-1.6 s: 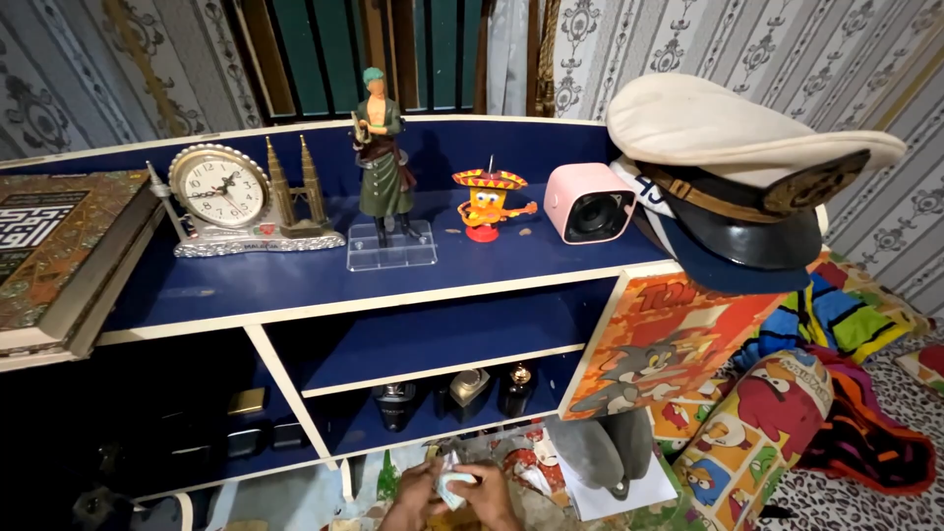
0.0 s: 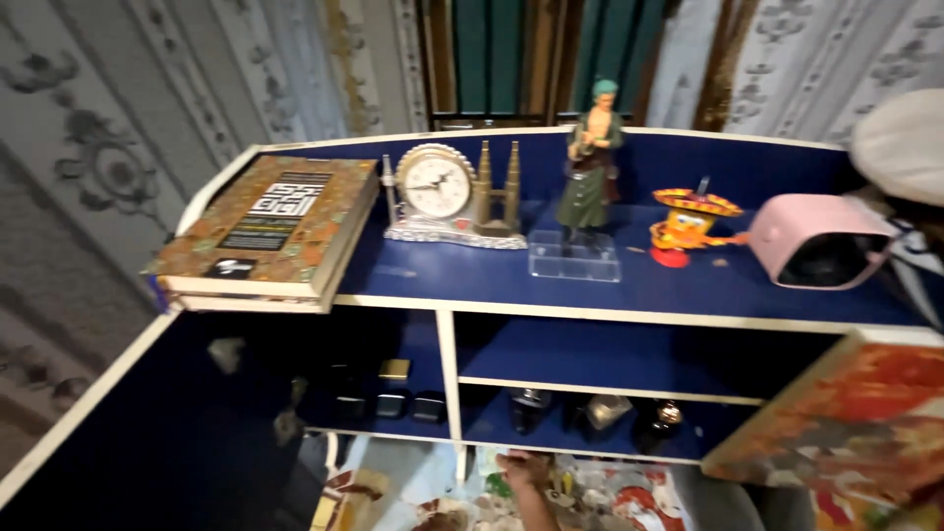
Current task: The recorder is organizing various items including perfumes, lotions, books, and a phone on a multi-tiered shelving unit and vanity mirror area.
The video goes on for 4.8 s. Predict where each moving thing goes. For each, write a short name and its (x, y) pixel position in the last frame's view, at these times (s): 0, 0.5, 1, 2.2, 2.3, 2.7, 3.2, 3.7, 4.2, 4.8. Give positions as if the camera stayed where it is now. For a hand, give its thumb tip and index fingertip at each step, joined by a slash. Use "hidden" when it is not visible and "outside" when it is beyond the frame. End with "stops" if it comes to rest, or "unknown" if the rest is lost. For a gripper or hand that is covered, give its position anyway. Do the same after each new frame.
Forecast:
black perfume bottle with silver sprayer: (528, 409) (528, 409) (528, 409) (528, 409) (528, 409) (529, 413) (513, 413) (513, 426) (515, 444) (515, 444)
right hand: (495, 453)/(504, 452) (487, 455)/(501, 451) (511, 472)/(520, 475) (603, 475)/(611, 467) (635, 469)/(648, 460) (573, 471)/(582, 442) (524, 425)/(533, 397) (515, 428)/(523, 404) (594, 405)/(619, 389) (572, 416)/(577, 376)

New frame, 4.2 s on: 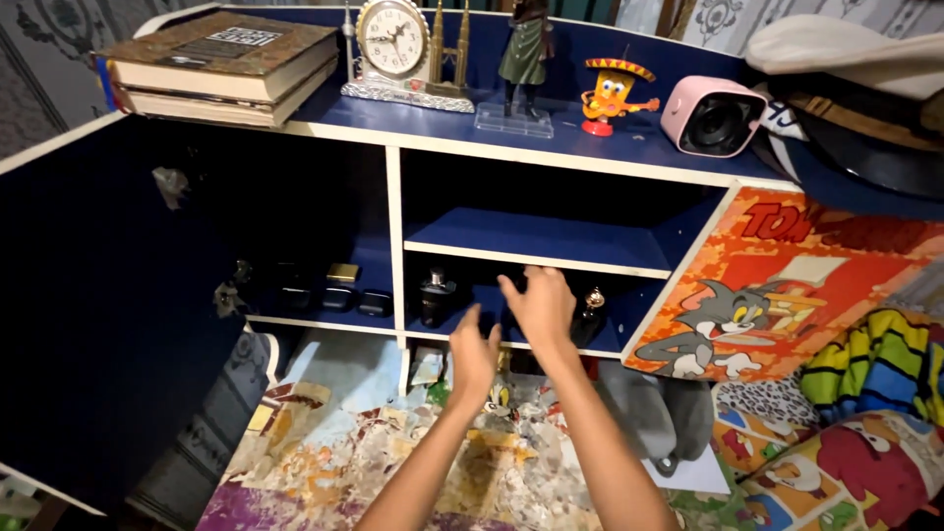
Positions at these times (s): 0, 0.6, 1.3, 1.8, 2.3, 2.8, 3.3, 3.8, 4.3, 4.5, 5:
left hand: (494, 326)/(477, 305) (486, 337)/(472, 316) (484, 336)/(472, 317) (488, 339)/(476, 322) (524, 339)/(514, 318) (528, 346)/(513, 322) (541, 348)/(533, 334) (549, 348)/(541, 331) (549, 333)/(541, 311) (563, 341)/(556, 320) (599, 344)/(574, 316)
right hand: (504, 277)/(525, 267) (487, 294)/(494, 262) (486, 303)/(480, 269) (513, 310)/(508, 263) (545, 307)/(529, 288) (529, 316)/(532, 284) (534, 311)/(519, 276) (547, 315)/(530, 279) (576, 322)/(573, 287) (573, 320)/(586, 298) (571, 288)/(593, 303)

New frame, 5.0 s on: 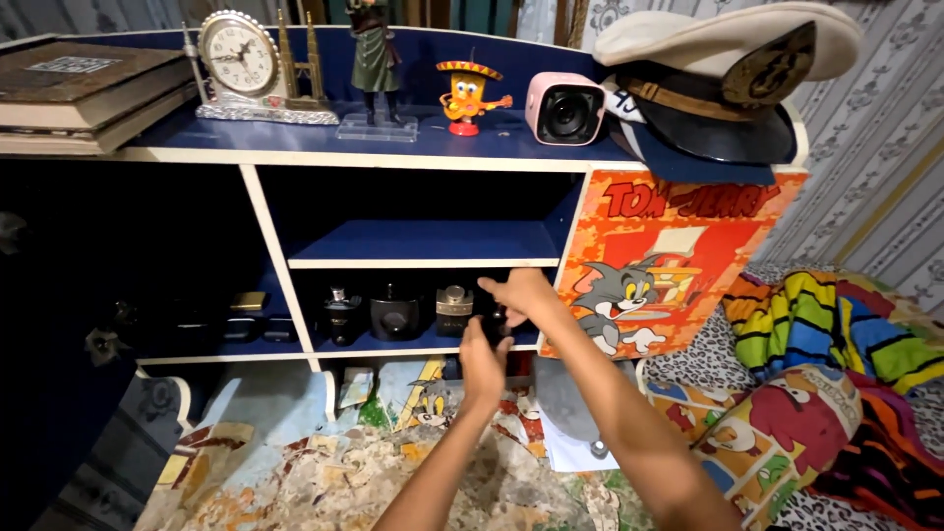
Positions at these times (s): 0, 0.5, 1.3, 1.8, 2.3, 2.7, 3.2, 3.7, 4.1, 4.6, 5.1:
slim black perfume bottle with gold cap: (497, 320) (496, 307) (490, 305) (485, 312) (483, 299) (482, 296) (480, 298) (469, 302) stops
left hand: (511, 338)/(485, 314) (474, 315)/(470, 295) (458, 304)/(463, 295) (458, 310)/(463, 293) (480, 311)/(474, 281) (473, 309)/(468, 277) (470, 314)/(468, 274) (470, 332)/(470, 306) (451, 451)/(450, 444) unknown
right hand: (481, 288)/(506, 300) (488, 318)/(492, 296) (483, 312)/(487, 292) (513, 304)/(504, 272) (508, 297)/(499, 275) (516, 298)/(506, 285) (518, 292)/(515, 296) (526, 292)/(514, 275) (485, 419)/(486, 411) unknown

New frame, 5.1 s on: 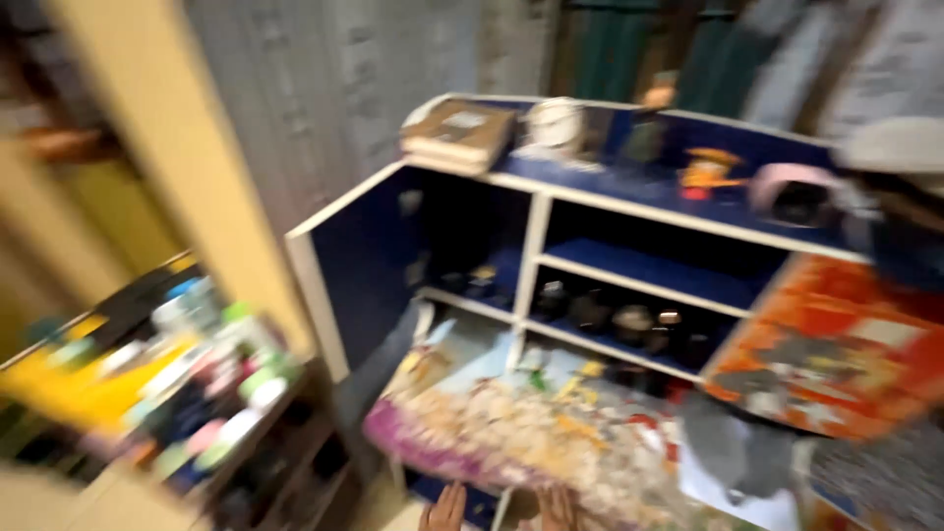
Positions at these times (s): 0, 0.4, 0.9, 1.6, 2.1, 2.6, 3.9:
left hand: (479, 527)/(466, 481) outside outside outside outside outside outside/(10, 339)
right hand: (509, 525)/(530, 482) outside/(368, 524) outside outside outside outside outside/(35, 364)

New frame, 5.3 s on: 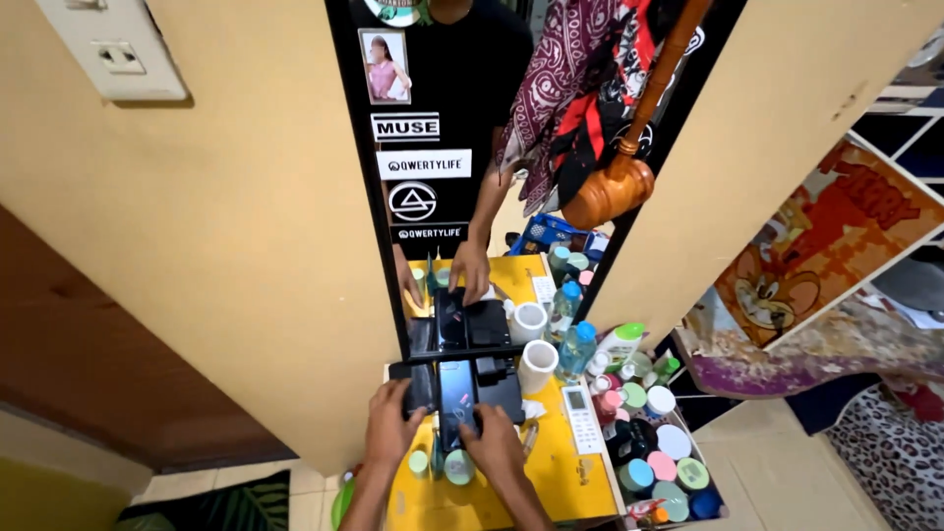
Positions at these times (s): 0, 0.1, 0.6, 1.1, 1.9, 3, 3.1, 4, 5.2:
black smartphone: (457, 401) (454, 400) (457, 392) (456, 397) (496, 400) (538, 444) (512, 434) (486, 438) hidden
white hollow cylinder roll: (537, 366) (537, 366) (537, 366) (537, 366) (537, 366) (511, 348) (460, 359) (412, 427) (399, 431)
small bottle with gold cap: hidden hidden (437, 425) (437, 425) (458, 378) hidden hidden hidden (377, 463)
left hand: (424, 413)/(408, 380) (431, 416)/(419, 373) (425, 418)/(424, 380) (431, 438)/(442, 422) (470, 381)/(464, 391) (508, 367)/(500, 356) (462, 379)/(454, 368) (407, 452)/(409, 433) (389, 459)/(387, 422)
right hand: (461, 427)/(475, 409) (451, 428)/(470, 403) (443, 438)/(475, 381) (448, 438)/(479, 385) (494, 444)/(516, 397) (551, 474)/(552, 445) (511, 482)/(526, 433) (507, 478)/(497, 433) unknown

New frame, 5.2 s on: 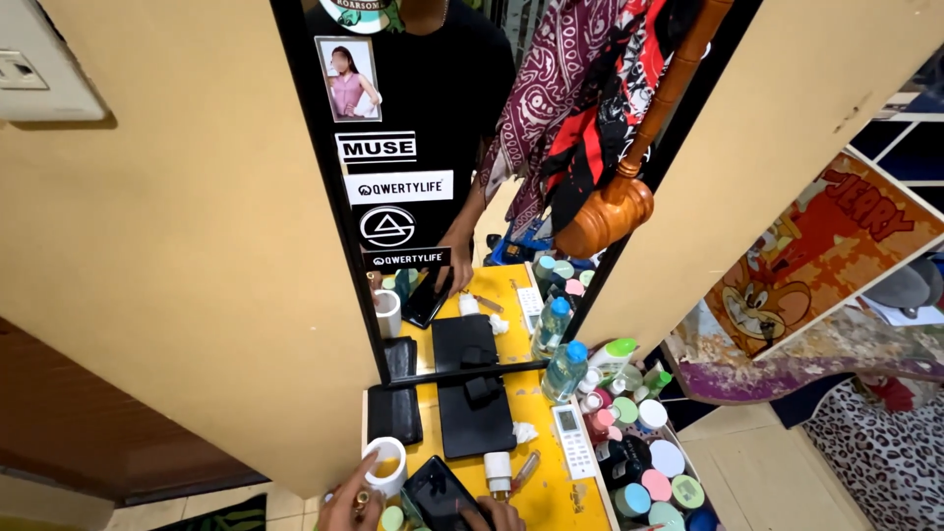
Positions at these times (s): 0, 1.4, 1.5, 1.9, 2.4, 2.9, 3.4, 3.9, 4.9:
clear blue bottle with blue cap: (563, 370) (562, 434) (571, 445) (565, 464) (566, 471) stops
crumpled white tissue: (524, 432) (524, 432) (524, 432) (531, 421) (527, 429) (466, 435) (472, 434) (477, 433) (483, 434)
black charger plug: (481, 389) (481, 389) (481, 389) (481, 389) (481, 389) (481, 389) (486, 392) (551, 388) hidden
small bottle with gold cap: (361, 500) (514, 432) (512, 430) (509, 427) (505, 424) (441, 411) (445, 408) (454, 410) (456, 409)
white remote control: (574, 440) (574, 440) (574, 440) (574, 440) (574, 440) (574, 440) (574, 440) (574, 440) (592, 430)
left hand: (375, 494)/(371, 455) (525, 444)/(522, 432) (519, 440)/(516, 426) (529, 429)/(525, 420) (524, 426)/(521, 427) (450, 409)/(446, 413) (452, 406)/(447, 411) (462, 410)/(458, 412) (465, 410)/(460, 414)

